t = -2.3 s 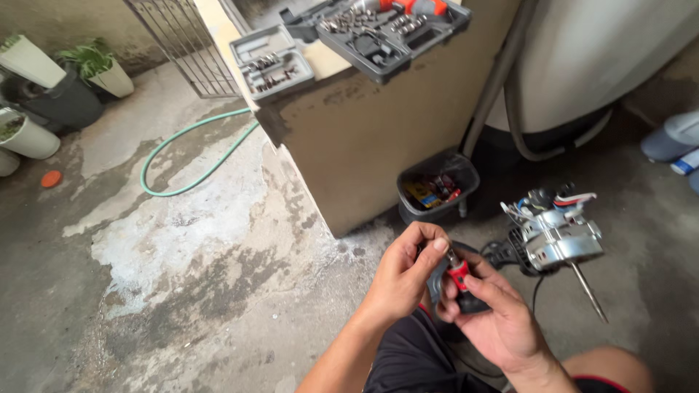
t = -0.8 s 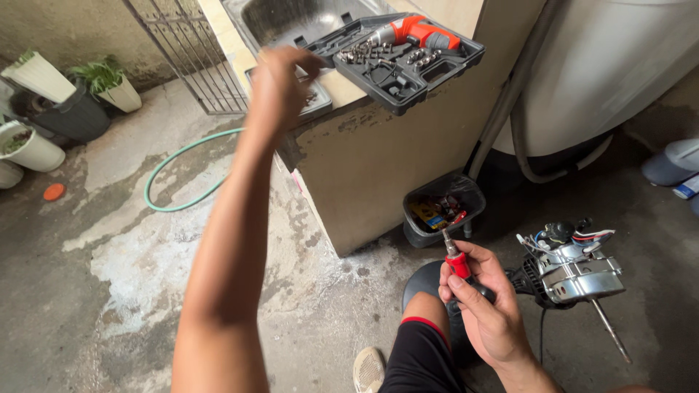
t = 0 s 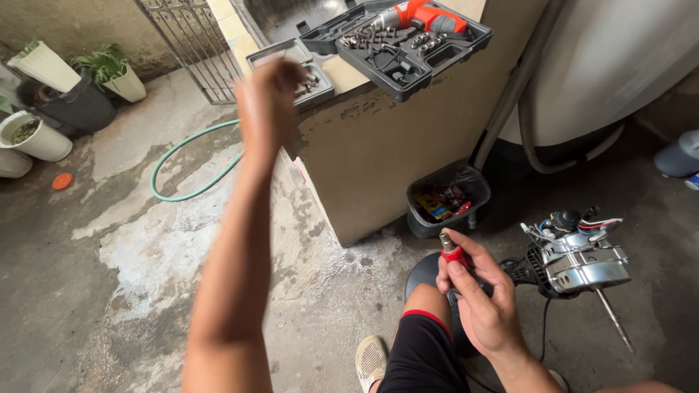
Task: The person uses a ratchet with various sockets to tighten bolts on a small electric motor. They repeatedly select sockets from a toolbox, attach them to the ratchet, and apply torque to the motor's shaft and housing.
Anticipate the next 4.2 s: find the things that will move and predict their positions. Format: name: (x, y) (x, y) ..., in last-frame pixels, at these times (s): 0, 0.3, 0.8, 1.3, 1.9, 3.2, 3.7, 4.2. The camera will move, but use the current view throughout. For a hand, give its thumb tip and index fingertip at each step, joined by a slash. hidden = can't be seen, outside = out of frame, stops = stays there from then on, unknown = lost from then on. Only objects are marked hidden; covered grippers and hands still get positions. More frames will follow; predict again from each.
red and black T-handle ratchet driver: (455, 258) (467, 262) (473, 265) (492, 283) (484, 274) (483, 279) (490, 277) outside
small chrome socket: hidden hidden hidden hidden (462, 232) (468, 246) (480, 251) outside
left hand: (288, 72)/(304, 75) (300, 64)/(303, 54) (313, 53)/(316, 46) (367, 33)/(367, 32) (449, 216)/(446, 217) (463, 237)/(464, 238) (458, 252)/(476, 248) (641, 351)/(552, 265)
right hand: (453, 268)/(445, 236) (465, 272)/(458, 238) (473, 275)/(465, 242) (489, 293)/(480, 258) (479, 284)/(476, 248) (466, 282)/(487, 254) (493, 288)/(497, 265) outside

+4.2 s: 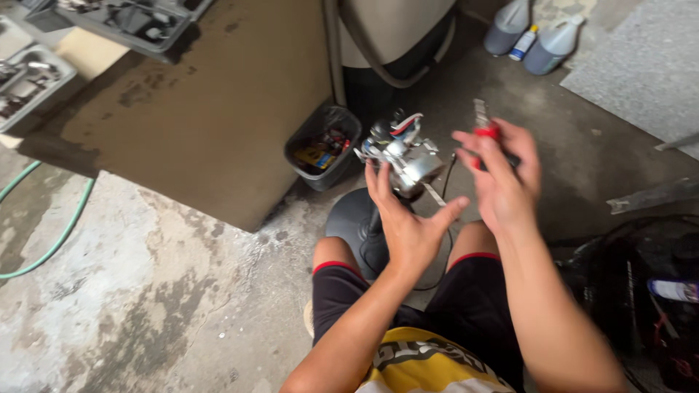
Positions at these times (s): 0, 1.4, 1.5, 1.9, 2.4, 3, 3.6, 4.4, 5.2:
red and black T-handle ratchet driver: (487, 138) (476, 169) (477, 165) (477, 153) (477, 152) (472, 144) (462, 144) (450, 149) (455, 145)
silver electric fan motor on stand: (405, 158) (405, 146) (408, 145) (413, 139) (415, 138) (410, 135) (404, 133) stops
small chrome socket: (479, 107) (435, 163) (435, 160) (439, 153) (433, 152) (427, 146) (418, 148) stops
left hand: (464, 204)/(380, 164) (369, 163)/(398, 104) (384, 182)/(399, 112) (434, 175)/(401, 107) (444, 166)/(406, 112) (442, 155)/(404, 106) (442, 161)/(401, 105) (438, 171)/(401, 104) (437, 170)/(398, 103)
right hand: (486, 143)/(491, 124) (475, 176)/(473, 163) (476, 167)/(474, 157) (479, 151)/(470, 145) (478, 147)/(473, 146) (471, 135)/(468, 140) (461, 131)/(462, 144) (443, 167)/(456, 144) (440, 153)/(463, 131)

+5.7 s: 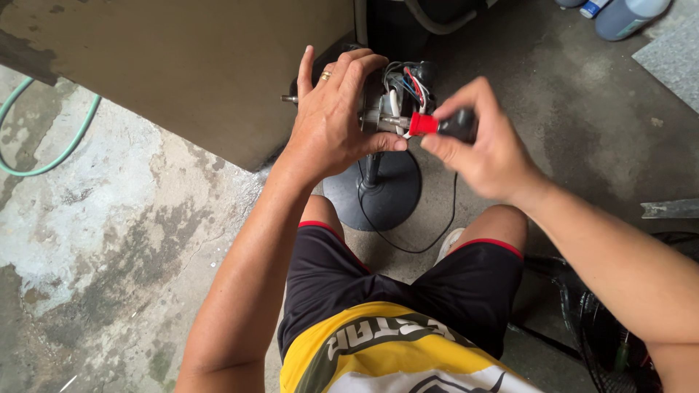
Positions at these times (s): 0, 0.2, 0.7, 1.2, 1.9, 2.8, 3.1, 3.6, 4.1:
red and black T-handle ratchet driver: (440, 124) (429, 127) (425, 126) (425, 136) (429, 122) (438, 167) (355, 177) (324, 182) (342, 180)
silver electric fan motor on stand: (380, 98) (377, 94) (373, 96) (372, 96) (376, 93) (354, 91) stops
small chrome socket: (388, 120) (382, 117) (374, 119) (375, 121) (376, 119) (400, 142) (320, 152) hidden hidden
left hand: (409, 156)/(379, 57) (406, 152)/(376, 54) (396, 155)/(371, 56) (397, 150)/(372, 54) (399, 156)/(371, 53) (367, 148)/(352, 98) (297, 157)/(296, 151) outside outside
right hand: (427, 139)/(444, 113) (422, 141)/(439, 112) (408, 145)/(430, 118) (424, 131)/(425, 132) (419, 134)/(434, 116) (421, 181)/(428, 143) (344, 186)/(346, 154) (317, 185)/(313, 159) (333, 184)/(333, 157)

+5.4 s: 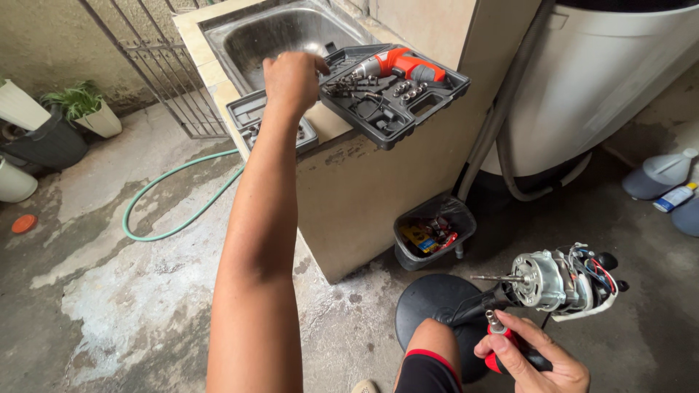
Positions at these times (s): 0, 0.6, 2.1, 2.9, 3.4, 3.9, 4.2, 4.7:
red and black T-handle ratchet driver: (507, 341) (492, 334) (568, 391) (643, 375) (652, 333) (647, 326) (636, 321) (624, 319)
silver electric fan motor on stand: (557, 281) (557, 281) (557, 281) (557, 281) (579, 283) (576, 277) stops
small chrome socket: hidden hidden (531, 355) (594, 328) (607, 313) (599, 304) (587, 299) (574, 297)
left hand: (307, 75)/(326, 75) (339, 81)/(342, 80) (521, 349)/(521, 343) (560, 333)/(541, 293) (559, 314)/(565, 248) (556, 313)/(563, 246) stops
right hand: (493, 341)/(498, 316) (482, 338)/(486, 310) outside/(554, 360) (650, 375)/(637, 361) (657, 331)/(640, 321) (654, 321)/(632, 313) (643, 308)/(625, 314) (630, 300)/(612, 308)

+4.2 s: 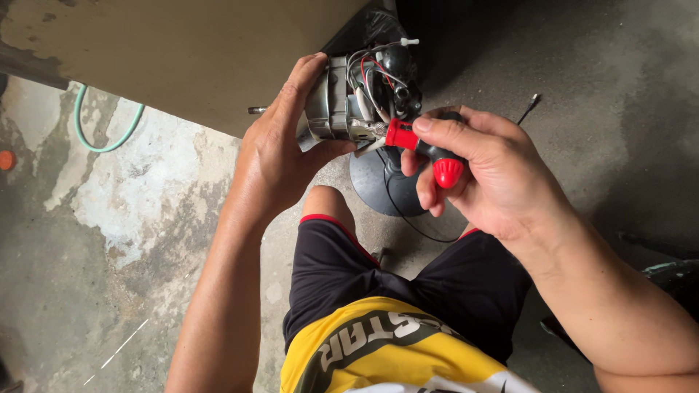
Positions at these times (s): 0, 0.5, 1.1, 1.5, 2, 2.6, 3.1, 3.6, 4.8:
red and black T-handle ratchet driver: (426, 142) (422, 141) (417, 140) (413, 138) (402, 159) (396, 165) (401, 164) stops
small chrome socket: (364, 128) (360, 129) (355, 130) (348, 131) (359, 128) (354, 134) (352, 137) (350, 134) (351, 140)
left hand: (352, 150)/(318, 58) (349, 149)/(316, 55) (343, 149)/(318, 56) (337, 152)/(320, 52) (343, 145)/(316, 53) (338, 151)/(310, 53) (340, 151)/(309, 54) (339, 150)/(306, 57) (339, 152)/(304, 61)
right hand: (431, 122)/(419, 135) (425, 115)/(415, 130) (423, 117)/(405, 132) (409, 122)/(413, 116) (412, 137)/(408, 145) (399, 157)/(405, 152) (389, 170)/(411, 149) (401, 158)/(406, 145) (406, 149)/(394, 146)

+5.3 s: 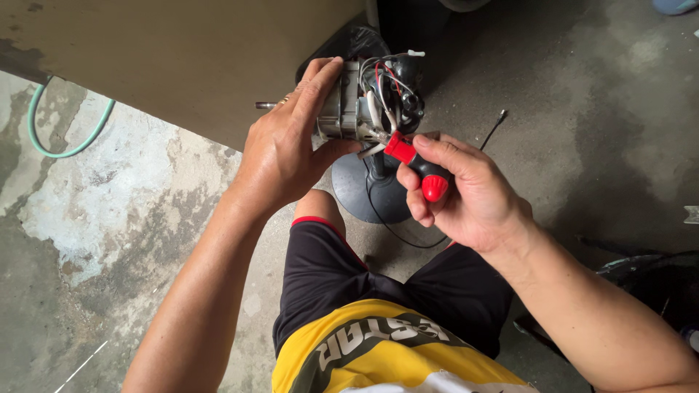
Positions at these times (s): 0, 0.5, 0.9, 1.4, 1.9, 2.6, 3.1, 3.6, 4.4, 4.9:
red and black T-handle ratchet driver: (419, 163) (414, 162) (418, 164) (420, 162) (435, 172) (334, 250) (313, 240) (281, 204) (215, 172) (218, 175)
silver electric fan motor on stand: (360, 102) (364, 102) (365, 105) (365, 106) (357, 109) (345, 108) stops
small chrome socket: (374, 134) (370, 136) (369, 140) (370, 139) (389, 143) (301, 238) (127, 161) hidden hidden hidden
left hand: (355, 148)/(333, 59) (350, 152)/(336, 58) (354, 156)/(338, 60) (352, 158)/(338, 61) (352, 160)/(317, 61) (284, 236)/(291, 230) (125, 165)/(126, 139) outside outside outside
right hand: (427, 137)/(410, 151) (419, 150)/(410, 147) (412, 165)/(413, 153) (405, 177)/(414, 154) (417, 189)/(428, 161) (331, 260)/(320, 235) (313, 244)/(305, 217) (283, 206)/(275, 180) (215, 175)/(204, 148) (216, 176)/(206, 151)

